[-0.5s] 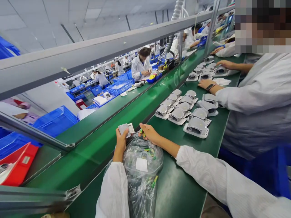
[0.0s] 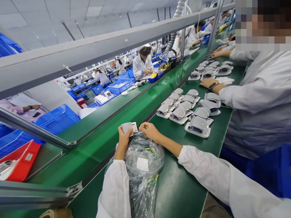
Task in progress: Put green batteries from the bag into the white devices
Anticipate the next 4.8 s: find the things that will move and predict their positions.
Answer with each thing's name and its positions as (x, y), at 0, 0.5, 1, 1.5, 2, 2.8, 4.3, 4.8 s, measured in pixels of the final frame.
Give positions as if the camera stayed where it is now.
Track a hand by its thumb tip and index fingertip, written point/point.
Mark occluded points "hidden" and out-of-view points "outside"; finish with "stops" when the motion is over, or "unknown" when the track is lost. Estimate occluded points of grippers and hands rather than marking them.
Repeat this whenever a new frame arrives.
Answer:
left hand: (131, 127)/(125, 126) (139, 130)/(130, 126) (139, 130)/(130, 126) (140, 130)/(131, 126) (139, 130)/(130, 126) (139, 130)/(130, 126) (137, 129)/(129, 124) (136, 128)/(128, 124)
right hand: (138, 127)/(140, 128) (141, 124)/(140, 128) (140, 129)/(140, 127) (141, 129)/(141, 130) (139, 139)/(140, 137) (140, 129)/(141, 128) (143, 126)/(144, 123) (138, 130)/(137, 127)

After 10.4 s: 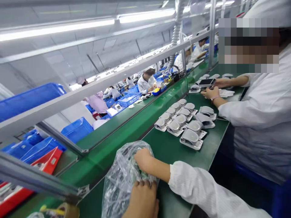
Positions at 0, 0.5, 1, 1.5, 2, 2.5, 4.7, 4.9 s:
white device with grey cuff: (161, 124) (160, 122) (145, 124) (127, 140) (130, 141) (132, 141) stops
clear plastic bag of batteries: (127, 179) (129, 179) (131, 179) (134, 178) stops
handful of green batteries: hidden hidden hidden hidden (137, 139) (139, 140) (140, 141) (145, 144)
left hand: (154, 199)/(153, 184) (162, 122)/(155, 121) (145, 122)/(146, 125) (127, 138)/(127, 138) (132, 139)/(126, 139) (135, 139)/(130, 137) (136, 139)/(131, 136) (133, 138)/(129, 137)

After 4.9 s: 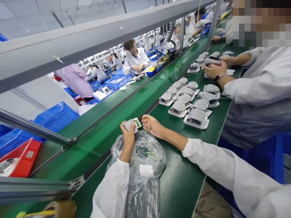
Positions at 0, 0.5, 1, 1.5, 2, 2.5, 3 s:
white device with grey cuff: (132, 125) (125, 126) (127, 126) (127, 126) (131, 126) stops
handful of green batteries: (147, 128) (139, 134) (139, 138) (136, 126) (137, 125) (138, 126) (140, 124)
left hand: (132, 122)/(126, 122) (122, 124)/(121, 125) (126, 123)/(123, 124) (126, 122)/(122, 123) (133, 123)/(126, 121) (133, 123)/(127, 122) (133, 123)/(128, 121)
right hand: (146, 126)/(143, 119) (139, 139)/(134, 134) (139, 143)/(136, 139) (137, 130)/(135, 131) (138, 129)/(137, 128) (139, 130)/(137, 129) (139, 129)/(137, 121)

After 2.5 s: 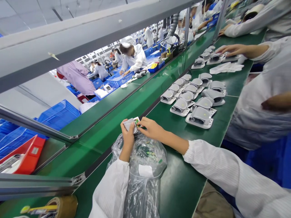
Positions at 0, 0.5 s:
right hand: (139, 128)/(137, 127) (139, 128)/(138, 120)

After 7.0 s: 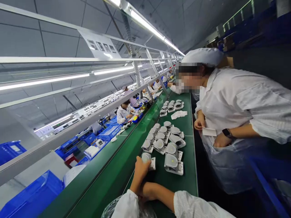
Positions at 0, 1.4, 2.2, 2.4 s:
white device with grey cuff: (148, 160) hidden (130, 185) (131, 183)
clear plastic bag of batteries: (130, 211) outside stops
right hand: (129, 194)/(128, 195) (136, 182)/(136, 181) (136, 180)/(136, 180) (137, 183)/(137, 182)

